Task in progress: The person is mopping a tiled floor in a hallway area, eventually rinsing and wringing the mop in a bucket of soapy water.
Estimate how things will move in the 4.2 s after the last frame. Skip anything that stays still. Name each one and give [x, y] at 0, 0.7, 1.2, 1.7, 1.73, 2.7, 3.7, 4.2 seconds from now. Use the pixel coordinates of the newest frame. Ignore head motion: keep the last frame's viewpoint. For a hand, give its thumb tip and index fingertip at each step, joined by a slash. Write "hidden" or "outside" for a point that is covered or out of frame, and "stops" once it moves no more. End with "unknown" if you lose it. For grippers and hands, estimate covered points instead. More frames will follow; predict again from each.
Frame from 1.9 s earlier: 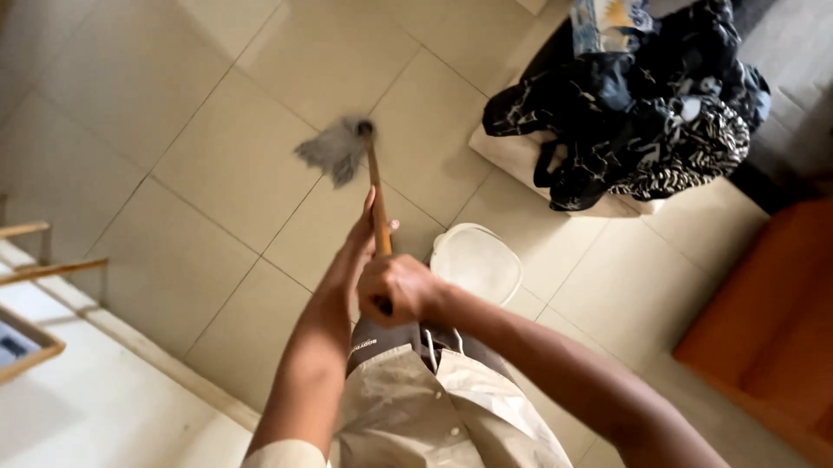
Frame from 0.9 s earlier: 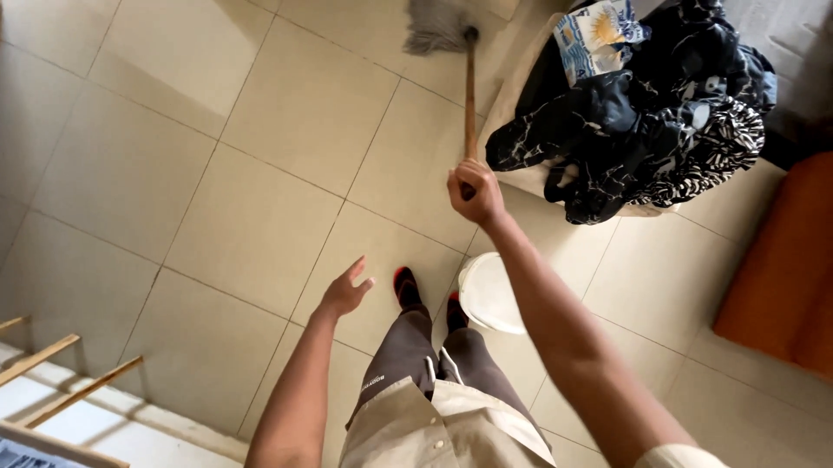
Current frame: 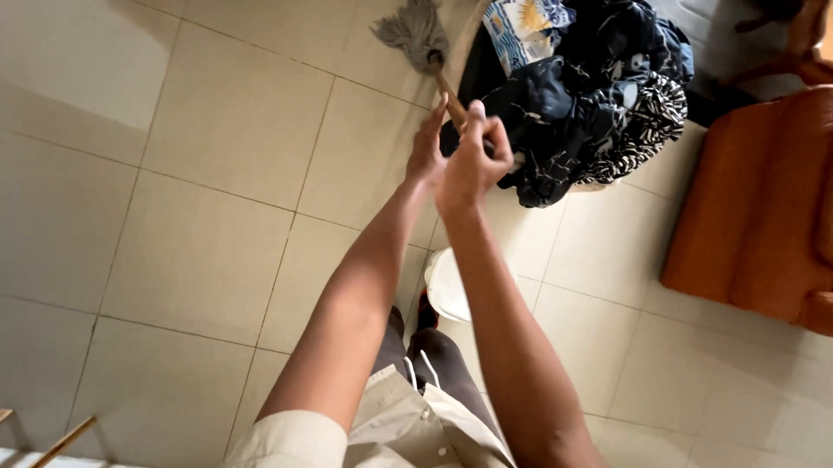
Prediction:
string mop with wooden handle: [448, 94] [414, 146] [366, 189] [301, 260] [300, 264] [450, 399] outside [621, 438]
left hand: [469, 153]/[446, 100] [487, 149]/[462, 163] [433, 185]/[427, 190] [354, 241]/[350, 246] [352, 247]/[346, 252] [442, 367]/[425, 363] outside [718, 464]/[701, 424]
right hand: [482, 106]/[470, 140] [546, 139]/[518, 175] [514, 188]/[498, 219] [403, 283]/[396, 300] [398, 289]/[395, 307] [486, 405]/[505, 413] [501, 402]/[501, 392] [602, 377]/[610, 346]

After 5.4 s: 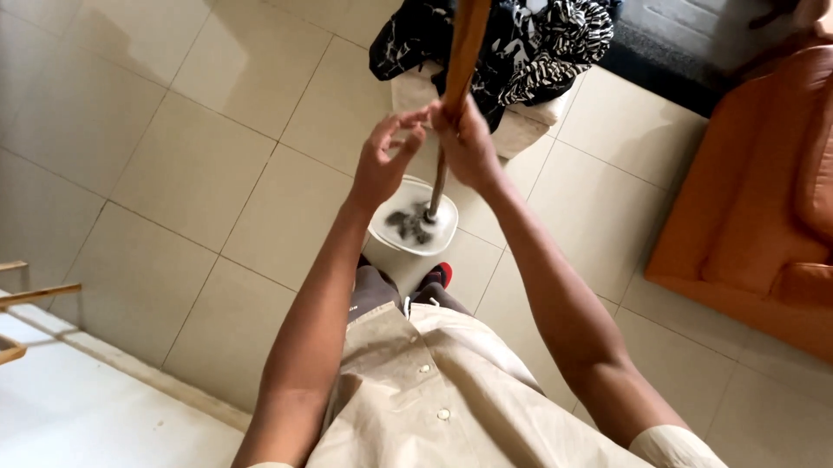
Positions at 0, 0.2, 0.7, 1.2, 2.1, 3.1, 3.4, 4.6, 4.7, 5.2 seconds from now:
string mop with wooden handle: [442, 159] [434, 147] [419, 140] [414, 136] [417, 150] [445, 157] [414, 139] [410, 129] [405, 125] [430, 118]
left hand: [424, 135]/[426, 114] [422, 105]/[432, 88] [412, 190]/[402, 169] [418, 162]/[409, 133] [370, 176]/[369, 170] [358, 170]/[359, 167] [371, 172]/[371, 168] [373, 166]/[374, 167] stops
right hand: [435, 115]/[432, 111] [429, 83]/[427, 84] [404, 159]/[410, 157] [411, 83]/[412, 92] [423, 100]/[421, 105] [421, 155]/[429, 173] [398, 122]/[406, 123] [381, 149]/[403, 152] [393, 107]/[393, 96] [435, 90]/[435, 93]

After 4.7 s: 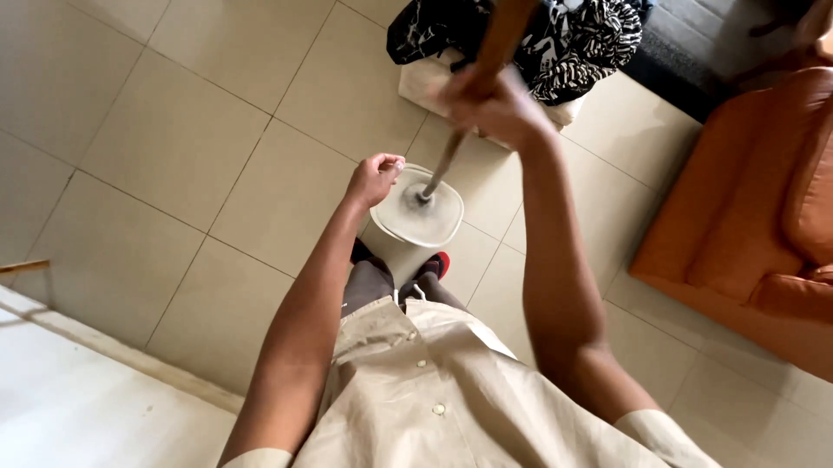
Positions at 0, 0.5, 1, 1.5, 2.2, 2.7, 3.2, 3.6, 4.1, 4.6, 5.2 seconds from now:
string mop with wooden handle: [459, 133] [477, 123] [471, 123] [457, 105] [502, 117] [552, 188] [513, 256] [442, 235] [443, 240] [437, 242] [429, 254]
left hand: [403, 162]/[401, 163] [402, 157]/[401, 156] [456, 130]/[452, 97] [426, 60]/[421, 24] [484, 91]/[486, 61] [558, 187]/[557, 176] [492, 195]/[494, 187] [417, 217]/[417, 219] [405, 217]/[425, 226] [401, 223]/[420, 205] [403, 211]/[430, 206]
right hand: [448, 112]/[450, 101] [486, 93]/[487, 97] [442, 102]/[454, 60] [531, 67]/[471, 26] [555, 86]/[523, 55] [461, 223]/[470, 203] [463, 233]/[467, 223] [443, 243]/[447, 232] [455, 255]/[467, 262] [488, 303]/[478, 296] [451, 234]/[425, 245]

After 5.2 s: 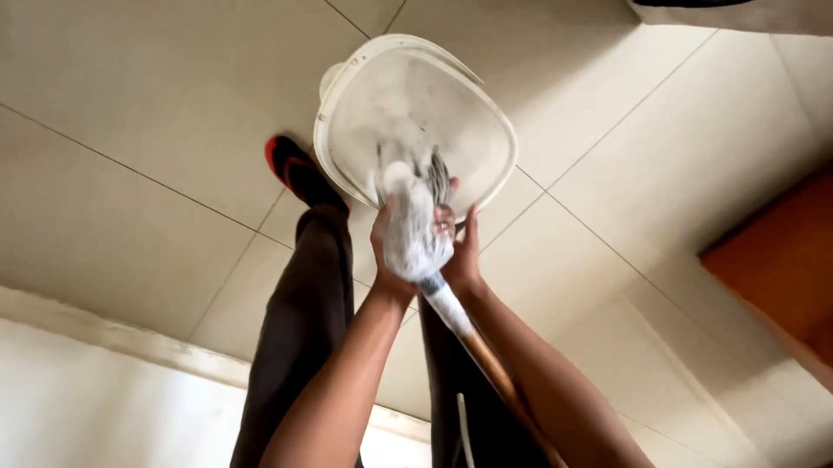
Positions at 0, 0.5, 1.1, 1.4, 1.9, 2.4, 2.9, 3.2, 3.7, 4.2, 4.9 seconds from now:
string mop with wooden handle: [427, 270] [392, 268] [428, 239] [423, 239] [420, 244] [411, 251] [434, 245] [443, 241] [438, 232] [422, 243] [419, 252]
left hand: [386, 192]/[450, 180] [360, 213]/[430, 201] [422, 195]/[432, 196] [418, 184]/[439, 195] [411, 188]/[441, 206] [393, 205]/[440, 226] [438, 214]/[448, 214] [444, 205]/[448, 197] [411, 198]/[434, 192] [429, 197]/[443, 211] [426, 217]/[437, 222]
right hand: [477, 213]/[423, 215] [410, 153]/[405, 152] [421, 104]/[422, 106] [410, 133]/[435, 112] [485, 134]/[460, 125] [474, 142]/[430, 126] [427, 152]/[424, 133] [411, 145]/[423, 124] [432, 129]/[428, 132] [454, 93]/[419, 119] [402, 132]/[402, 122]

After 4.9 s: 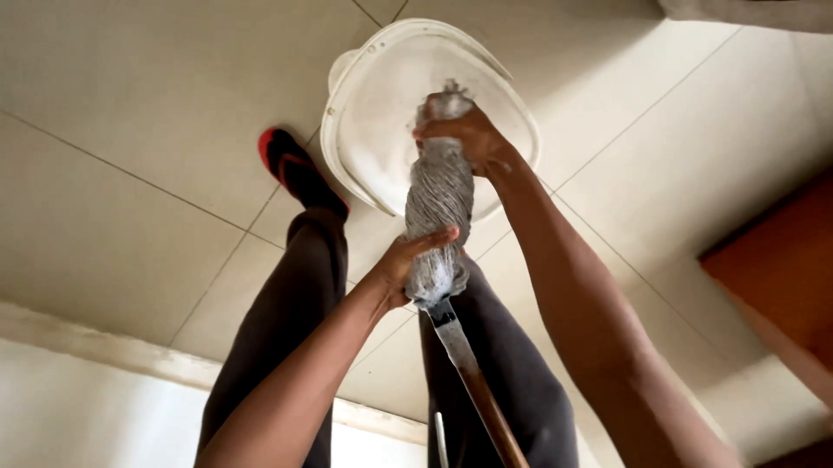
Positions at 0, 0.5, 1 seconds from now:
string mop with wooden handle: [436, 266] [454, 261] [459, 261]
left hand: [449, 231]/[457, 234] [477, 222]/[470, 222] [469, 218]/[463, 210]
right hand: [418, 135]/[417, 123] [412, 134]/[436, 115] [415, 141]/[416, 132]

